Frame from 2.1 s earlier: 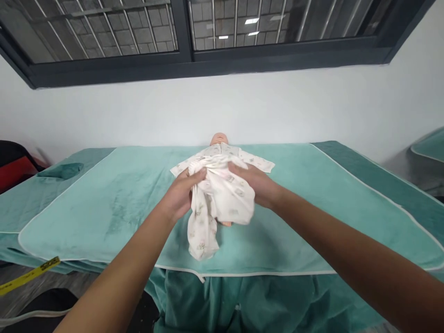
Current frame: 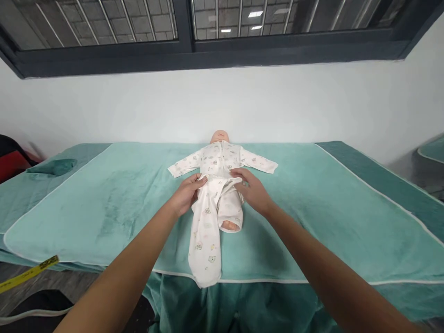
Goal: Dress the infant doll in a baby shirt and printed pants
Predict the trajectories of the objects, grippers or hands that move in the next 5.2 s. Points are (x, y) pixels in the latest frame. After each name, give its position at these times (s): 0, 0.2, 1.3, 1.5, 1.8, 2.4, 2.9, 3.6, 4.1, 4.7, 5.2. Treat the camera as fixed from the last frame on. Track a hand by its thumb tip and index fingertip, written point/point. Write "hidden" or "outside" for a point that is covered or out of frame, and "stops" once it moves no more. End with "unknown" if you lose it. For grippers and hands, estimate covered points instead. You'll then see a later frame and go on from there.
printed baby pants: (212, 216) (210, 217) (212, 215) (220, 208) (214, 213) (217, 210) (219, 207) (222, 211) (211, 232) (212, 224) (217, 215)
left hand: (210, 179)/(207, 182) (212, 172)/(212, 175) (210, 180)/(214, 184) (219, 197)/(219, 191) (209, 180)/(210, 183) (206, 181)/(212, 180) (206, 179)/(214, 179) (216, 191)/(217, 189) (198, 232)/(197, 227) (204, 220)/(204, 212) (197, 198)/(196, 203)
right hand: (233, 183)/(229, 173) (210, 188)/(212, 177) (212, 196)/(208, 192) (216, 182)/(214, 182) (211, 204)/(205, 199) (209, 198)/(203, 193) (213, 184)/(207, 183) (211, 190)/(209, 189) (206, 218)/(215, 216) (207, 211)/(206, 209) (214, 203)/(210, 202)

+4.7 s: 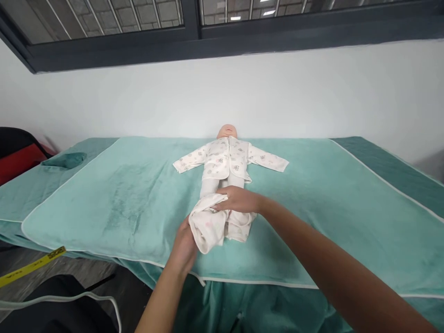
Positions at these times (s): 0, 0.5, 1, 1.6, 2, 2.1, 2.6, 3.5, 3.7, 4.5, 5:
printed baby pants: (216, 222) (222, 213) (220, 209) (225, 208) (225, 208) (225, 208) (224, 216) (226, 200) stops
left hand: (209, 219)/(208, 210) (202, 195)/(200, 200) (199, 180)/(200, 188) (219, 175)/(219, 173) (185, 176)/(183, 173) (193, 179)/(192, 177) (204, 202)/(209, 204) (209, 167)/(205, 167) (211, 159)/(207, 159) (209, 172)/(212, 169) (210, 170)/(210, 168)
right hand: (212, 209)/(211, 207) (219, 201)/(215, 199) (217, 194)/(221, 190) (232, 167)/(235, 170) (273, 173)/(277, 175) (257, 180)/(259, 181) (241, 209)/(242, 205) (243, 169)/(238, 165) (241, 157)/(239, 157) (245, 160)/(246, 165) (244, 167)/(247, 166)

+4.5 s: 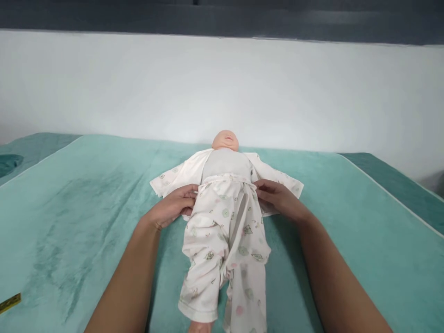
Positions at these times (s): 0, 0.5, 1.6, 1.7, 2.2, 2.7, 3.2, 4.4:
printed baby pants: (226, 240) (226, 240) (227, 238) (227, 239) (231, 236) (228, 226) (231, 222) (230, 224)
left hand: (201, 205)/(204, 199) (202, 203)/(202, 198) (212, 187)/(212, 178) (216, 186)/(215, 177) (222, 176)/(220, 174) (209, 160)/(211, 163) (210, 155)/(211, 155) (212, 185)/(209, 175)
right hand: (255, 193)/(255, 195) (252, 199)/(255, 196) (251, 185)/(252, 180) (252, 184)/(250, 181) (243, 163)/(242, 168) (240, 161)/(237, 166) (240, 157)/(244, 160) (248, 177)/(243, 179)

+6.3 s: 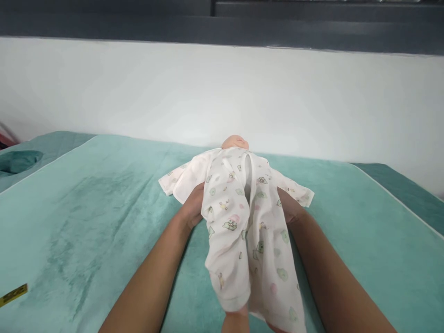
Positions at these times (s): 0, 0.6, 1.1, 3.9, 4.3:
printed baby pants: (246, 229) (246, 229) (255, 231) (235, 233) (236, 232)
left hand: (226, 193)/(222, 192) (226, 191)/(225, 189) (228, 191)/(227, 182) (211, 175)/(217, 173) (216, 179)/(215, 181)
right hand: (256, 190)/(250, 187) (255, 195)/(254, 190) (259, 189)/(262, 189) (259, 176)/(254, 173) (252, 170)/(250, 171)

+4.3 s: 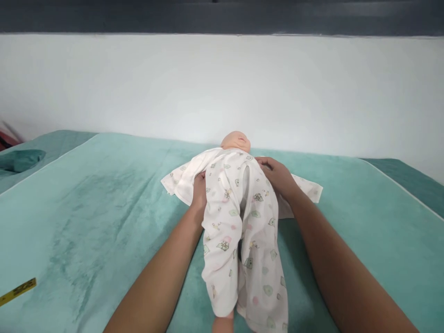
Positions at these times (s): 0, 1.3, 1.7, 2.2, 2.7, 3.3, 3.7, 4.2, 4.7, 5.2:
printed baby pants: (241, 231) (236, 228) (237, 247) (237, 249) (236, 249) (238, 251) (239, 248) (237, 250) (239, 252) (237, 256)
infant doll: (239, 187) (236, 216) stops
left hand: (221, 176)/(219, 179) outside/(208, 304) outside/(220, 324) outside outside outside outside outside outside/(206, 329) outside/(204, 329)
right hand: (258, 167)/(256, 168) (234, 326)/outside outside outside outside outside outside outside outside outside

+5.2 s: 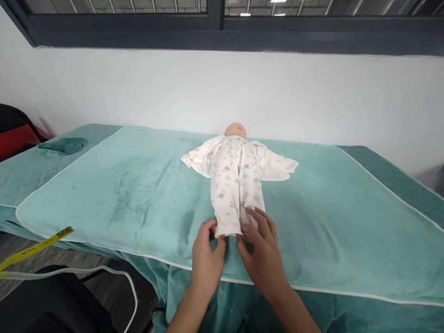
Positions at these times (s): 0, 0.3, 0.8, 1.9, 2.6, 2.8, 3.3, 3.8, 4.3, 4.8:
left hand: (220, 234)/(219, 223) (216, 243)/(221, 238) (208, 193)/(212, 185) (227, 182)/(226, 175) (219, 176)/(218, 179) (217, 184)/(216, 188) (199, 182)/(205, 183) (192, 167)/(191, 171) (188, 164)/(188, 168) (219, 152)/(222, 151)
right hand: (243, 235)/(240, 234) (247, 243)/(244, 242) (266, 191)/(261, 181) unknown

